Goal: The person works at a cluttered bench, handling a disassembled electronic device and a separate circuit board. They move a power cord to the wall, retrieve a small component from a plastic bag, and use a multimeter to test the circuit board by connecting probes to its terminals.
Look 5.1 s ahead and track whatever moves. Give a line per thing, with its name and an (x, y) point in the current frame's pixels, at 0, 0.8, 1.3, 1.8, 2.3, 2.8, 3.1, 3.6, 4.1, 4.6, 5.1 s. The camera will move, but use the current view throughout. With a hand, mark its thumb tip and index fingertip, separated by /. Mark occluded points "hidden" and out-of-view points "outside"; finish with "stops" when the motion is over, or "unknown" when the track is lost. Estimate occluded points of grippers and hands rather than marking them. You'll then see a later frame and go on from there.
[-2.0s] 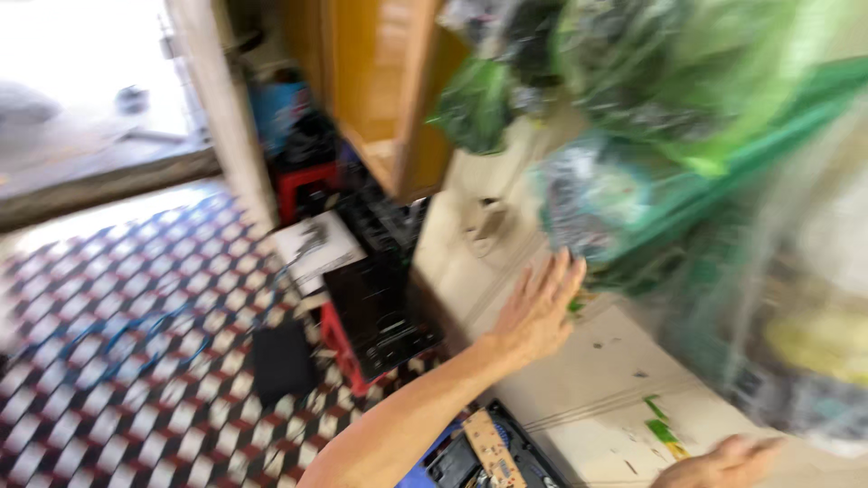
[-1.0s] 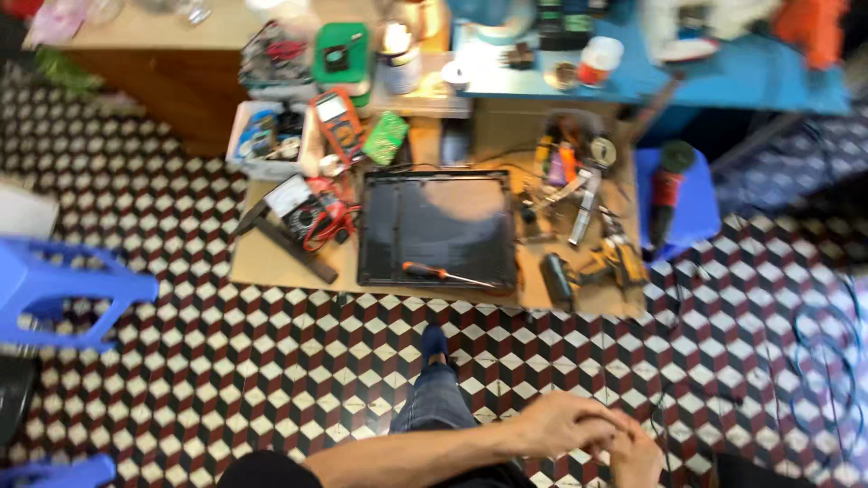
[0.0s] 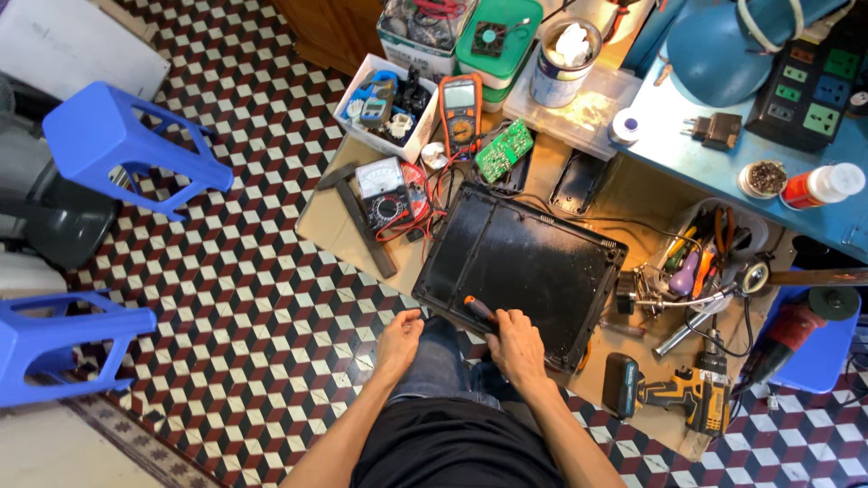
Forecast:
black plastic panel: (521, 274) (520, 291) (518, 294) (518, 290) (509, 294) (517, 283) (509, 298) (518, 299) stops
orange-handled screwdriver: (488, 314) (615, 345) (549, 320) (552, 355) stops
left hand: (422, 317)/(417, 308) (447, 272)/(429, 293) (445, 284)/(430, 280) (549, 245)/(532, 231) (553, 250)/(537, 250) (546, 259)/(530, 263) (545, 260)/(529, 264) (558, 254)/(553, 251) (590, 253)/(591, 258) (559, 268)/(569, 278) (587, 303)/(595, 319)
right hand: (489, 338)/(496, 314) (601, 352)/(612, 350) (545, 326)/(545, 311) (594, 251)/(611, 263) (598, 258)/(612, 262) (598, 268)/(606, 262) (598, 265)/(609, 263) (604, 262)/(615, 260) outside outside (607, 317)/(626, 299)

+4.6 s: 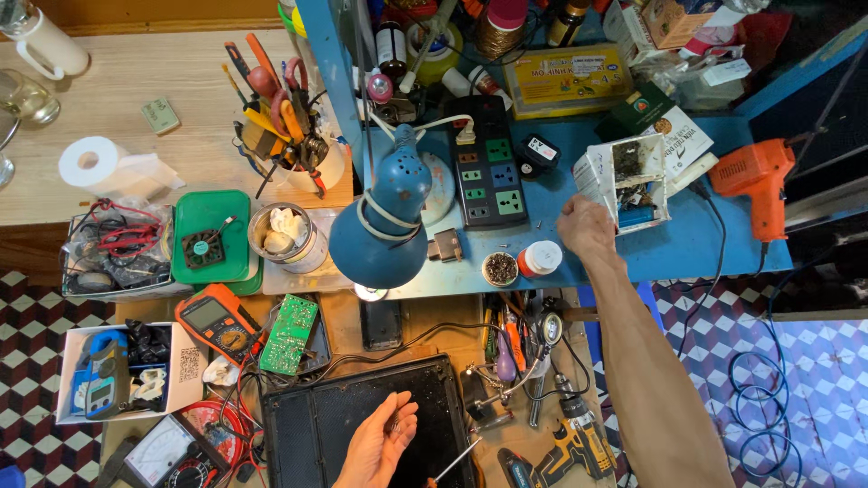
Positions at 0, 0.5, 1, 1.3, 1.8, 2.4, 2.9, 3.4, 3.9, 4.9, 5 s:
black plastic panel: (366, 434) (366, 434) (366, 434) (366, 434) (366, 434) (366, 434) (366, 434) (366, 434) (384, 461) outside outside
orange-handled screwdriver: (450, 468) (450, 468) (450, 468) (450, 468) (450, 468) (450, 468) (450, 468) (450, 468) outside outside outside
left hand: (389, 399)/(406, 398) (427, 421)/(442, 432) outside outside outside outside outside outside/(311, 483) outside/(261, 487) outside outside
right hand: (563, 213)/(567, 205) (432, 460)/(439, 429) outside outside outside outside outside outside outside outside outside

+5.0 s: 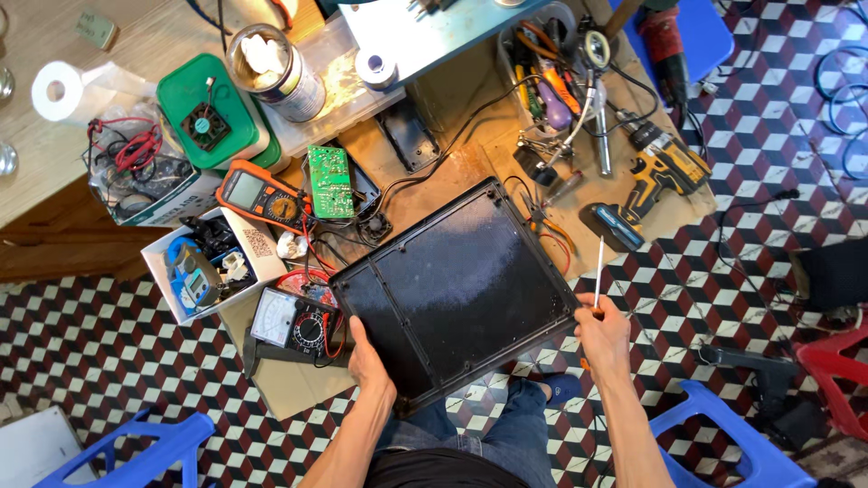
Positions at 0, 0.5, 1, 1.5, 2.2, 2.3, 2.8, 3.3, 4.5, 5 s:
black plastic panel: (454, 293) (506, 339) (634, 486) outside outside outside outside hidden hidden hidden
orange-handled screwdriver: (595, 301) (633, 466) outside outside outside outside outside hidden hidden hidden
left hand: (351, 319)/(378, 326) (421, 307)/(419, 332) (657, 421)/(624, 425) outside/(765, 484) outside outside outside (661, 407)/(687, 410) (359, 242)/(358, 240) (292, 273)/(296, 269)
right hand: (580, 312)/(577, 299) (609, 461)/(618, 449) outside outside outside outside outside outside/(688, 459) (526, 308)/(534, 279) (461, 220)/(460, 206)

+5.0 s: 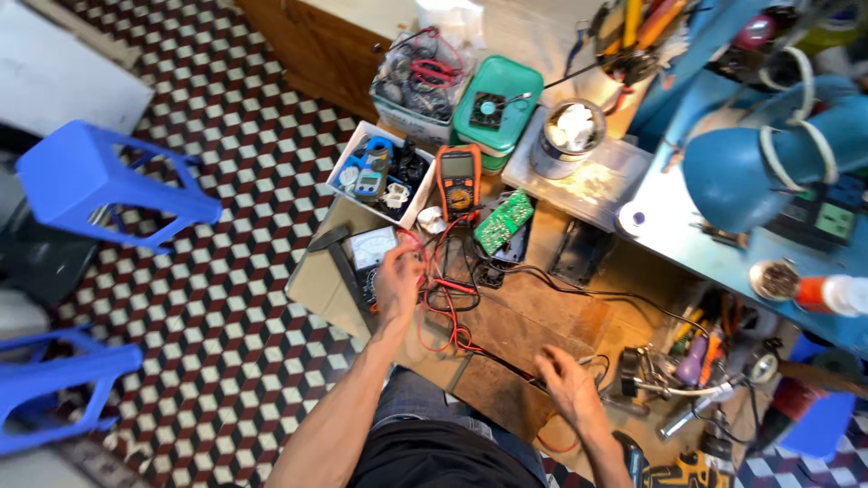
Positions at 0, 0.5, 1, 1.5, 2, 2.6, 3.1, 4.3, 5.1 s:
tin can with white scraps: (567, 138) (567, 138) (567, 138) (586, 162) (549, 233) (556, 357) (556, 357) hidden hidden
small wooden board: (502, 396) (502, 396) (502, 396) (502, 396) (502, 396) (511, 426) (512, 447) (570, 335) (570, 335)
green circuit board: (503, 221) (503, 221) (503, 221) (503, 221) (503, 221) (503, 221) (503, 221) (517, 236) (517, 235)
left hand: (410, 254)/(412, 251) (402, 259)/(367, 240) (415, 274)/(392, 248) (597, 191)/(587, 116) (555, 266)/(554, 196) (481, 379)/(476, 368) (481, 423)/(472, 398) (501, 245)/(479, 223) (504, 267)/(478, 257)
right hand: (539, 359)/(546, 345) (547, 402)/(559, 391) (605, 422)/(616, 418) (557, 422)/(565, 418) (561, 456)/(567, 450) (531, 454)/(531, 450) (532, 486)/outside (642, 426)/(663, 418) (631, 413)/(651, 405)

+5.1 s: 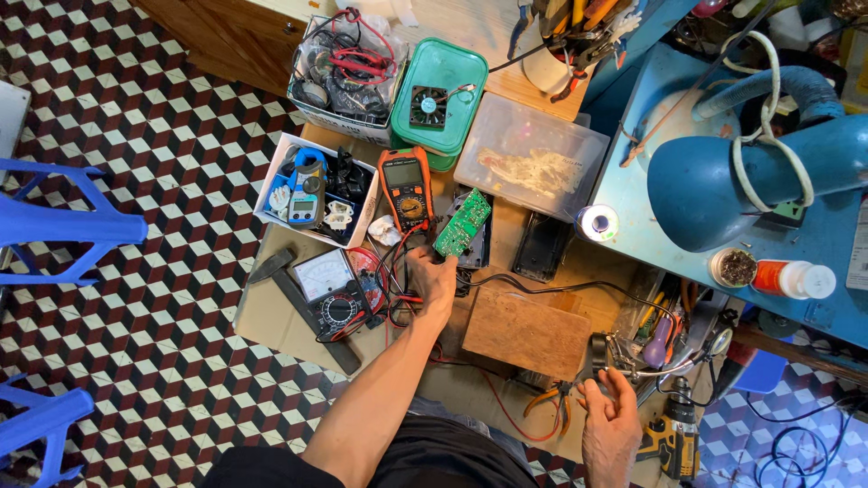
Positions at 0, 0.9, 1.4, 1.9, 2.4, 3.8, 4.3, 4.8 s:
green circuit board: (462, 224) (457, 226) (443, 228) (456, 237) (417, 241) (548, 358) (535, 346) (540, 352)
black power cord: (549, 289) (549, 289) (549, 289) (549, 289) (549, 289) (549, 289) (484, 327) (480, 315)
left hand: (456, 253)/(428, 245) (456, 263)/(449, 256) (446, 269)/(442, 251) (442, 257)/(434, 262) (403, 272)/(407, 255) (491, 366)/(515, 356) (464, 349)/(475, 309) (502, 297)/(491, 284)
right hand: (592, 383)/(609, 370) (600, 382)/(616, 369) (593, 379)/(606, 364) (589, 375)/(603, 361) (583, 376)/(597, 360) (588, 360)/(578, 346) (577, 352)/(575, 339) (541, 363)/(567, 342)

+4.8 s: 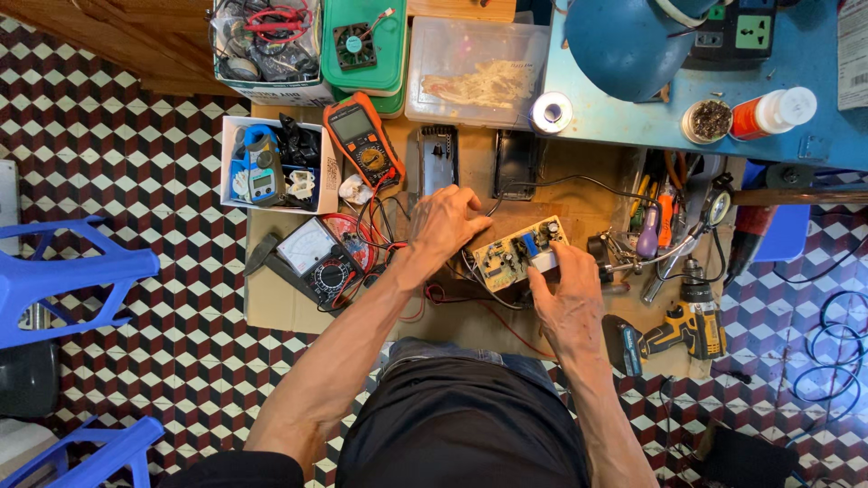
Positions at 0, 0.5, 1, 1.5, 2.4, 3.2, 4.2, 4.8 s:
green circuit board: (521, 253) (505, 253) (522, 231) (522, 224) (505, 166) (564, 115) (706, 139) (637, 234)
black power cord: (468, 244) (441, 231) (436, 230) (441, 227) (437, 198) (423, 139) (525, 220) (473, 249)
small black wired fan: hidden hidden hidden hidden hidden hidden (515, 338) (496, 364)
left hand: (487, 221)/(474, 211) (450, 213)/(441, 213) (436, 228)/(440, 223) (442, 220)/(447, 214) (456, 212)/(441, 191) (425, 135)/(438, 150) (503, 216)/(521, 250) (470, 281)/(491, 271)
right hand: (535, 272)/(556, 244) (521, 273)/(539, 251) (532, 250)/(552, 228) (532, 249)/(552, 224) (511, 197)/(531, 162) (568, 154)/(609, 120) (737, 168)/(793, 129) (650, 259)/(681, 233)

